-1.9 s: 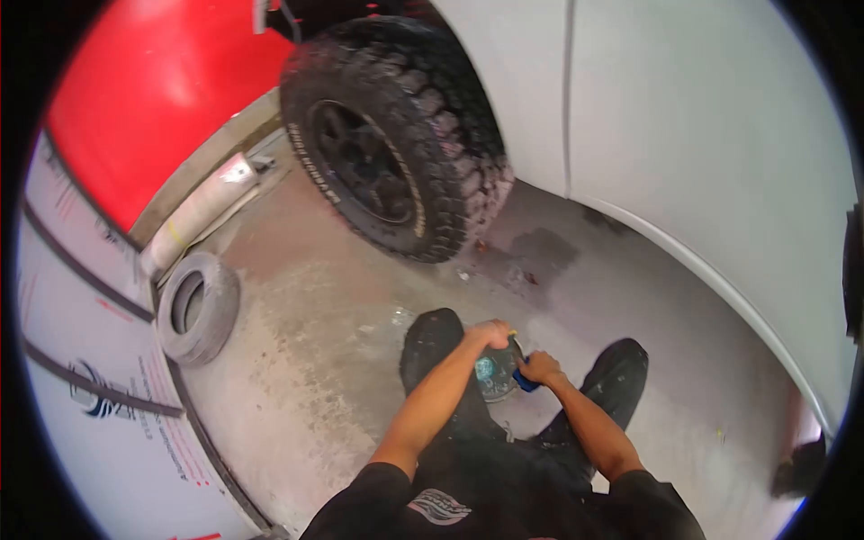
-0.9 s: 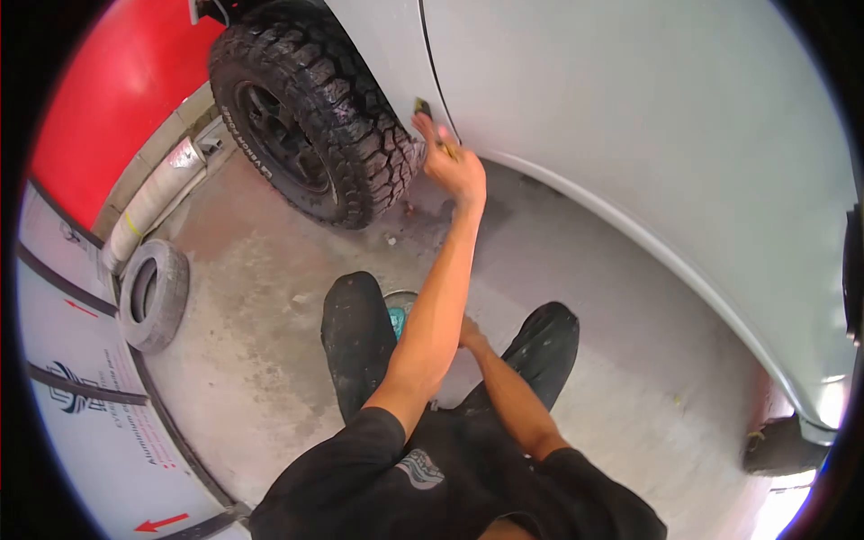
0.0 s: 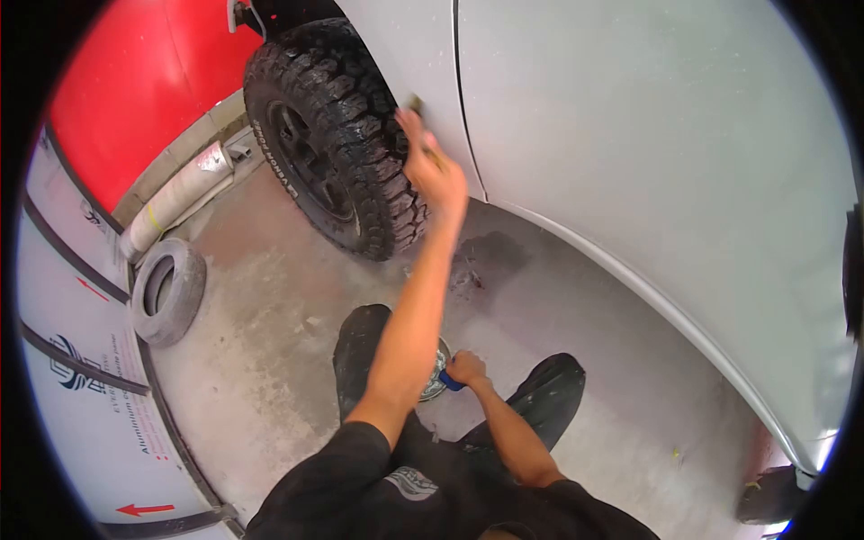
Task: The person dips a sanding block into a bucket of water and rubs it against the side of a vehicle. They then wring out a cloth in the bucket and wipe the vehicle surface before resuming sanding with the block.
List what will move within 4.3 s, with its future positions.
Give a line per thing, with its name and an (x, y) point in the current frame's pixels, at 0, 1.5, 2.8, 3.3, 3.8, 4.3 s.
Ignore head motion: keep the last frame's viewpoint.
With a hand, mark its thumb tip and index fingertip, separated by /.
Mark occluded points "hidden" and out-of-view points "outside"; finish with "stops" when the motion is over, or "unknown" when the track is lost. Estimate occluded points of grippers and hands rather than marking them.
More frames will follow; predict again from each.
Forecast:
yellow sanding block with dark sandpaper: (420, 121) (428, 169) (446, 176) (421, 130) (440, 165) (429, 157)
left hand: (432, 138)/(415, 115) (437, 169)/(429, 154) (448, 183)/(440, 165) (424, 130)/(406, 110) (446, 168)/(432, 147) (432, 156)/(422, 141)

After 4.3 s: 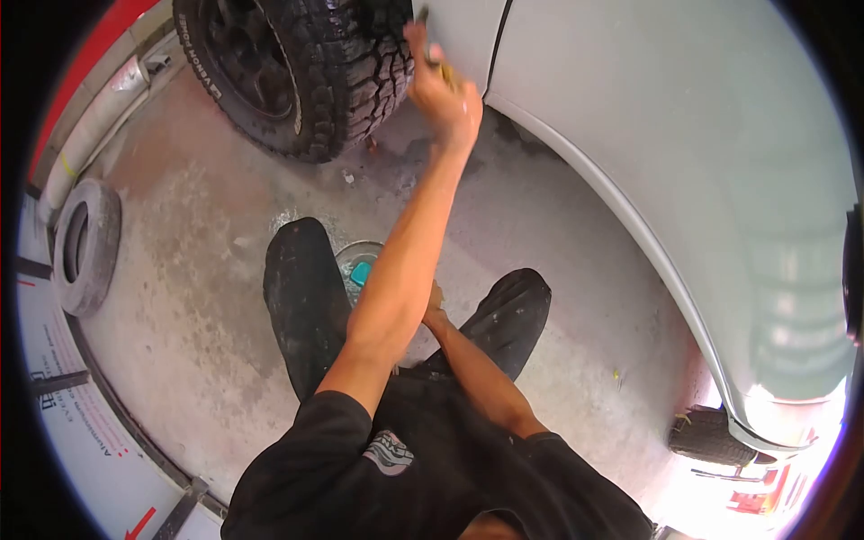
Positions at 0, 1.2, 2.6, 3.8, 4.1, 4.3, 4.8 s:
yellow sanding block with dark sandpaper: (432, 45) outside (439, 39) (444, 48) (447, 43) outside (443, 69)
left hand: (440, 43)/(424, 24) outside (439, 55)/(430, 16) (448, 55)/(434, 23) (455, 56)/(435, 19) (446, 10)/outside (450, 81)/(429, 49)

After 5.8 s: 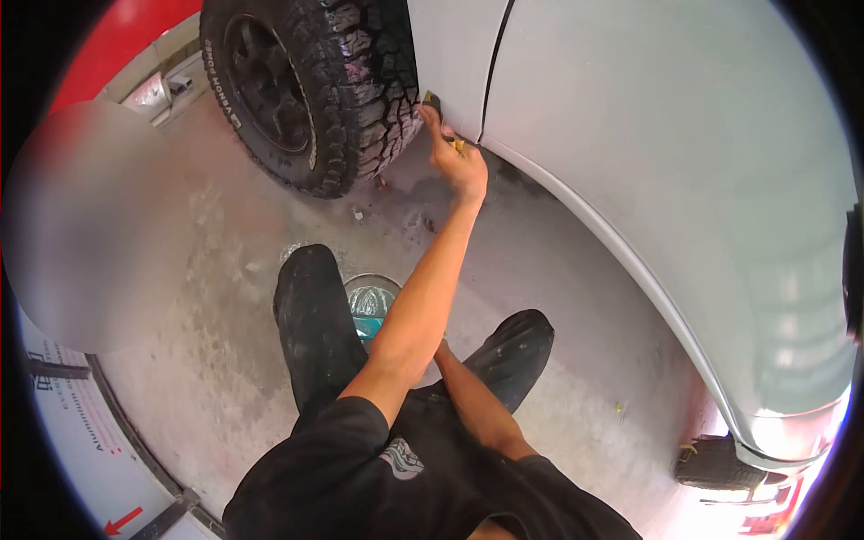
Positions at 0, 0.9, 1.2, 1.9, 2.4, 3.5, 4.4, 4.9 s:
yellow sanding block with dark sandpaper: (439, 116) (459, 113) (444, 95) (454, 121) (447, 121) (413, 278) (405, 176) (399, 75)
blue cloth: hidden hidden hidden hidden hidden (388, 305) (336, 279) (350, 266)
left hand: (450, 128)/(427, 103) (471, 134)/(449, 106) (457, 105)/(432, 79) (470, 130)/(443, 115) (457, 132)/(445, 125) (403, 299)/(412, 300) (347, 278)/(349, 259) (361, 264)/(365, 248)
right hand: (405, 315)/(410, 306) (400, 319)/(410, 314) (402, 315)/(410, 314) (395, 320)/(403, 309) (401, 313)/(410, 312) (410, 283)/(400, 272) (373, 335)/(377, 333) (403, 94)/(409, 40)

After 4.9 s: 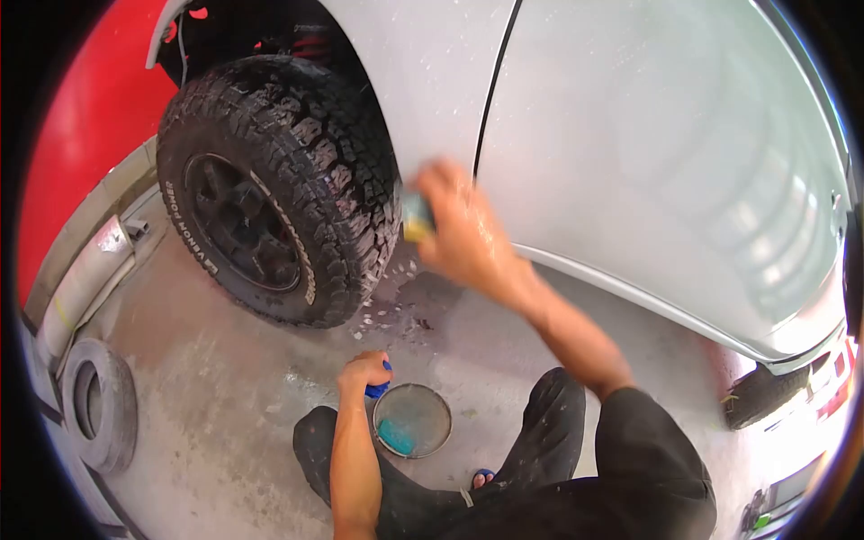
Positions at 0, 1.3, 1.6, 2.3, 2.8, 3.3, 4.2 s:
yellow sanding block with dark sandpaper: (417, 215) outside outside (437, 18) (438, 47) (437, 104) (438, 17)
blue cloth: (378, 382) (404, 381) (400, 387) (394, 383) (397, 377) (398, 385) (395, 386)
left hand: (389, 378)/(384, 362) (410, 376)/(416, 366) (407, 382)/(409, 375) (403, 377)/(406, 364) (403, 368)/(409, 356) (401, 376)/(407, 363) (402, 377)/(405, 367)
right hand: (423, 230)/(418, 183) (386, 26)/outside (392, 1)/outside outside (404, 95)/(453, 21) (414, 147)/(443, 76) (405, 46)/outside

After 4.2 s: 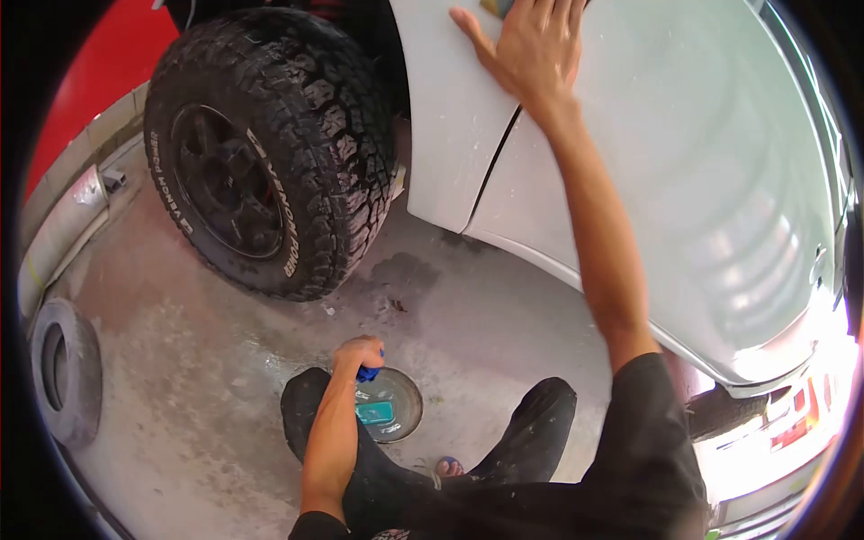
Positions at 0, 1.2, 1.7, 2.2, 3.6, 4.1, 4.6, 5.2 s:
yellow sanding block with dark sandpaper: (497, 7) (471, 89) (444, 153) (452, 71) (454, 106) (424, 45) (430, 50) (409, 291)
blue cloth: (369, 370) (377, 352) (371, 356) (364, 357) (374, 347) (377, 351) (373, 343) (350, 331)
left hand: (376, 362)/(379, 351) (379, 353)/(381, 337) (373, 357)/(375, 342) (369, 359)/(371, 346) (379, 348)/(380, 333) (379, 350)/(381, 336) (377, 346)/(378, 330) (352, 326)/(351, 309)
right hand: (453, 28)/outside (417, 132)/(490, 78) (420, 184)/(458, 120) (417, 119)/(462, 47) (422, 132)/(449, 74) (415, 68)/(434, 12) (423, 46)/outside (409, 302)/(407, 267)

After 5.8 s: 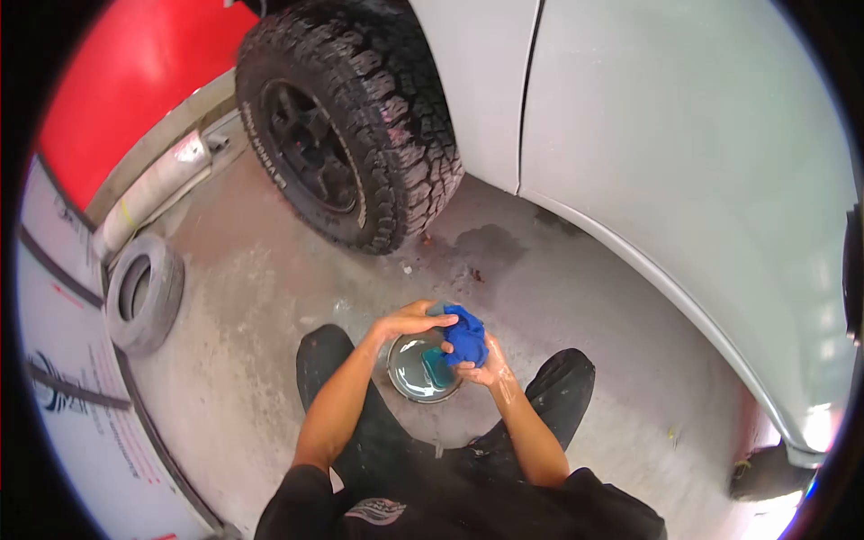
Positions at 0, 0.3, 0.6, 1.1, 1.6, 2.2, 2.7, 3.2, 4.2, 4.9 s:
yellow sanding block with dark sandpaper: (437, 310) (441, 329) (409, 316) (407, 321) (405, 325) outside outside outside outside outside
blue cloth: (464, 336) (456, 355) (467, 346) (443, 346) (421, 345) (466, 344) stops
left hand: (454, 317)/(457, 307) (452, 329)/(461, 326) (411, 320)/(405, 310) (420, 366)/(414, 363) (413, 330)/(420, 324) (467, 18)/outside (480, 19)/outside outside outside outside
right hand: (475, 323)/(449, 330) (462, 334)/(433, 349) (465, 331)/(457, 333) (419, 377)/(424, 367) (415, 325)/(413, 324) (454, 341)/(472, 331) stops

